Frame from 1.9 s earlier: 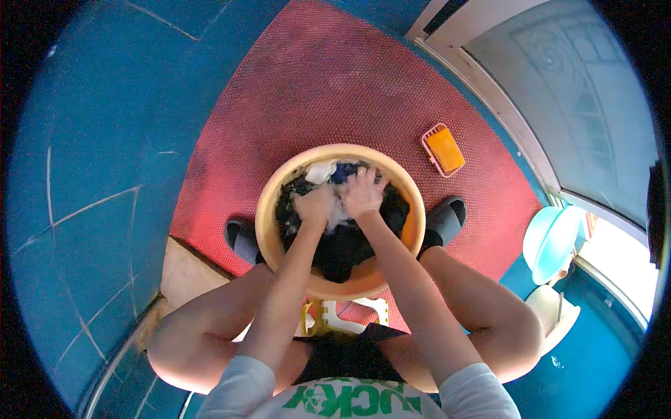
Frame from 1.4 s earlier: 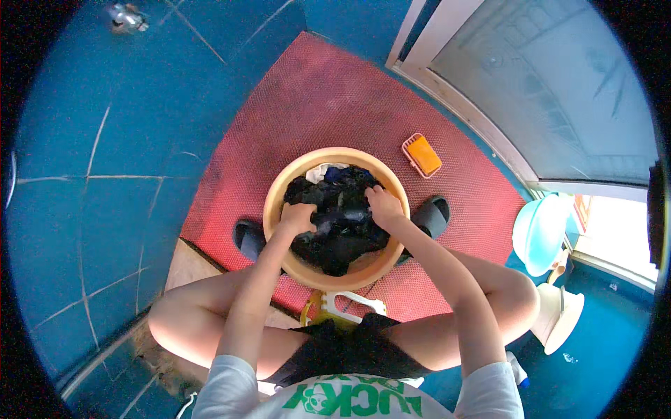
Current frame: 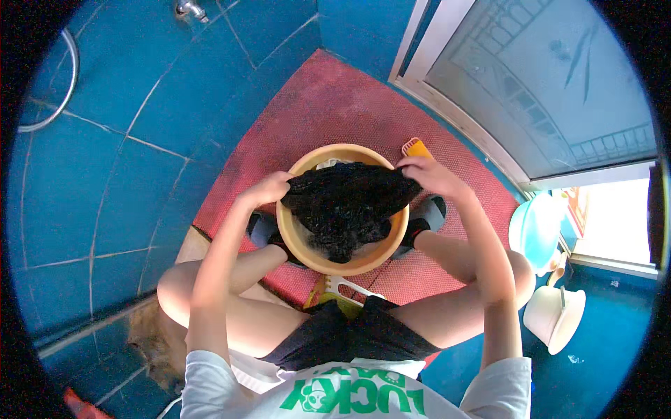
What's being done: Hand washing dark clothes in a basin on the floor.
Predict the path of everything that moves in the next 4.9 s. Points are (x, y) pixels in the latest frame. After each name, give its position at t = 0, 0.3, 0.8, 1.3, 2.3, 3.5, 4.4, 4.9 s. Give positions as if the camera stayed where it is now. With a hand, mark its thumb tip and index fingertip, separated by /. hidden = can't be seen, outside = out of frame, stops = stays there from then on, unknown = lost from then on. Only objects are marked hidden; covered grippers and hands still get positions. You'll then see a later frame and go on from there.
black garment with white tag: (349, 195) (340, 205) (348, 206) (342, 212) (338, 209) (344, 192) (342, 183) (343, 181)
left hand: (288, 192)/(303, 184) (286, 201)/(292, 192) (293, 200)/(315, 188) (292, 218)/(315, 191) (326, 217)/(326, 198) (270, 181)/(279, 187) (269, 168)/(270, 157) (357, 203)/(351, 168)
right hand: (407, 170)/(400, 167) (393, 200)/(386, 190) (395, 201)/(382, 186) (383, 219)/(376, 200) (363, 210)/(354, 191) (414, 187)/(414, 184) (416, 168)/(422, 161) (352, 188)/(350, 165)

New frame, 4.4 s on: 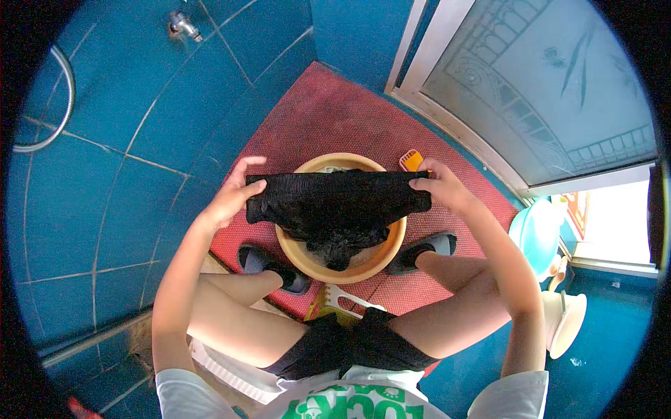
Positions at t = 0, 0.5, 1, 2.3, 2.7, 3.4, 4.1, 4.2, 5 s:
black garment with white tag: (338, 201) (338, 201) (352, 200) (335, 163) (318, 174) (360, 167) (334, 179) (324, 180) (309, 184)
left hand: (267, 187)/(268, 177) (352, 222)/(346, 187) (327, 217)/(339, 174) (351, 192)/(314, 123) (342, 185)/(332, 156) (359, 179)/(360, 169) (344, 186)/(348, 170) (337, 188)/(342, 169) (314, 198)/(314, 172)
right hand: (411, 184)/(417, 176) (347, 208)/(345, 184) (375, 216)/(371, 152) (342, 159)/(344, 131) (340, 179)/(332, 166) (314, 204)/(322, 173) (313, 221)/(313, 205) (318, 224)/(316, 206) (319, 226)/(318, 214)

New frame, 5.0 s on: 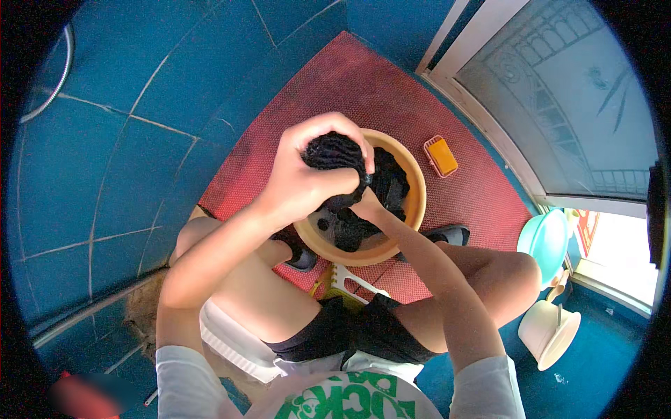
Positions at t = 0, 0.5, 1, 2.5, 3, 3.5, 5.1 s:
black garment with white tag: (335, 159) (324, 176) (337, 184) (333, 201) (360, 239) (372, 187) (373, 173)
left hand: (352, 182)/(357, 152) (327, 151)/(329, 129) (354, 182)/(347, 152) (350, 182)/(375, 199) (378, 241)/(374, 207) (352, 190)/(364, 174) (334, 177)/(356, 157)
right hand: (337, 202)/(336, 189) (359, 218)/(363, 206) (357, 191)/(356, 157) (375, 185)/(365, 177) (371, 198)/(368, 195) (375, 200)/(374, 176) (358, 200)/(361, 177)

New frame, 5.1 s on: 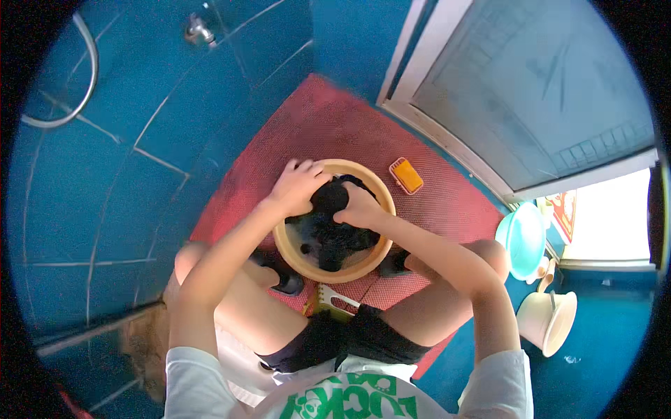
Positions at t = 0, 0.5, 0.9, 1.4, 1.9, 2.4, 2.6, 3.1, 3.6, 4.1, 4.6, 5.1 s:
black garment with white tag: (329, 199) (351, 187) (527, 200) (449, 184) stops
black garment with white lettering: hidden hidden hidden hidden hidden (317, 232) (321, 233) (326, 221) (325, 195) (312, 170) (329, 177) (346, 205)
turquoise plastic basin: (522, 241) (522, 241) (522, 241) (515, 237) (471, 224) (454, 199) stops
left hand: (295, 206)/(311, 186) (266, 215)/(272, 200) (240, 200)/(245, 193) (216, 223)/(218, 218) (259, 236)/(262, 231) (317, 249)/(311, 234) (330, 239)/(315, 235) (333, 195)/(330, 193) (333, 187)/(342, 192) (294, 186)/(306, 154) (242, 145)/(252, 169) (273, 208)/(258, 190)
right hand: (317, 220)/(318, 202) (377, 204)/(373, 194) (510, 214)/(513, 214) (485, 246)/(492, 242) (427, 227)/(434, 221) (463, 226)/(466, 214) (483, 266)/(484, 259) (433, 183)/(429, 163) (335, 213)/(337, 193) (362, 166)/(360, 167) (384, 143)/(375, 145) (349, 185)/(353, 183)

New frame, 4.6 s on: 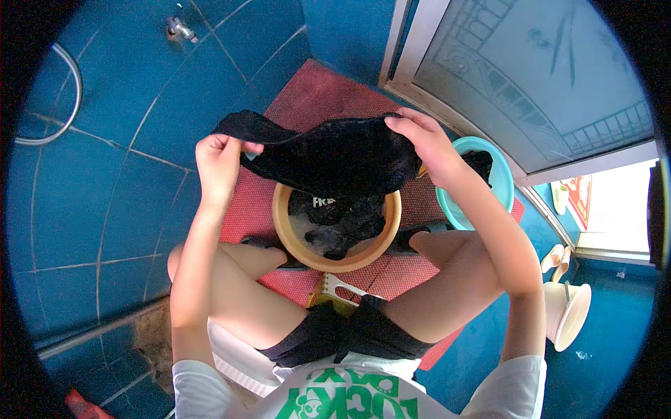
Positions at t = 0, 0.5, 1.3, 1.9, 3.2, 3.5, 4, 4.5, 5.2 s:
black garment with white lettering: (330, 157) (344, 188) (341, 186) (332, 191) (322, 174) (328, 179) (330, 182) stops
left hand: (237, 128)/(249, 152) (276, 192)/(261, 173) (300, 179)/(305, 167) (294, 194)/(302, 181) (223, 170)/(228, 161) (228, 177)/(233, 168) (244, 192)/(254, 181) (245, 185)/(257, 174) (256, 190)/(251, 182)
right hand: (389, 118)/(381, 122) (347, 165)/(354, 163) (373, 170)/(370, 150) (376, 175)/(378, 162) (417, 168)/(411, 158) (434, 165)/(426, 155) (426, 167)/(414, 157) (412, 177)/(397, 161) (407, 157)/(408, 158)

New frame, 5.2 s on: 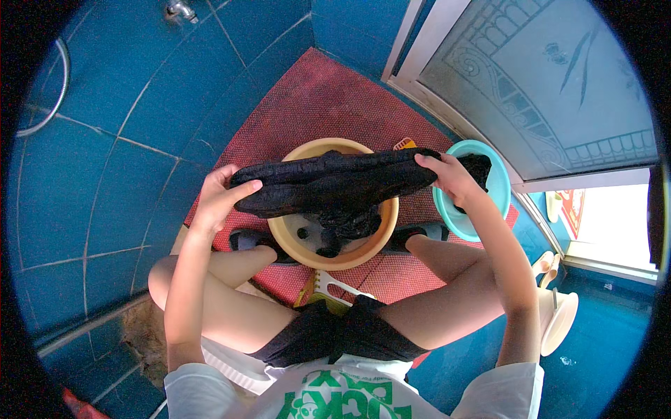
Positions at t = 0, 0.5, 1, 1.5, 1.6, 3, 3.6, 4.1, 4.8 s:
black garment with white lettering: (333, 184) (335, 190) (335, 208) (334, 214) (335, 213) (348, 203) (355, 202) (348, 206) (341, 209)
left hand: (256, 185)/(251, 175) (260, 191)/(256, 185) (280, 206)/(281, 195) (297, 206)/(287, 194) (298, 208)/(290, 194) (343, 220)/(340, 209) (346, 218)/(339, 212) (332, 232)/(334, 226) (331, 238)/(338, 226)
right hand: (416, 161)/(416, 161) (416, 176)/(412, 168) (377, 200)/(386, 192) (379, 197)/(384, 186) (380, 199)/(384, 187) (369, 182)/(362, 180) (376, 173)/(374, 168) (405, 168)/(418, 152) (412, 164)/(421, 147)

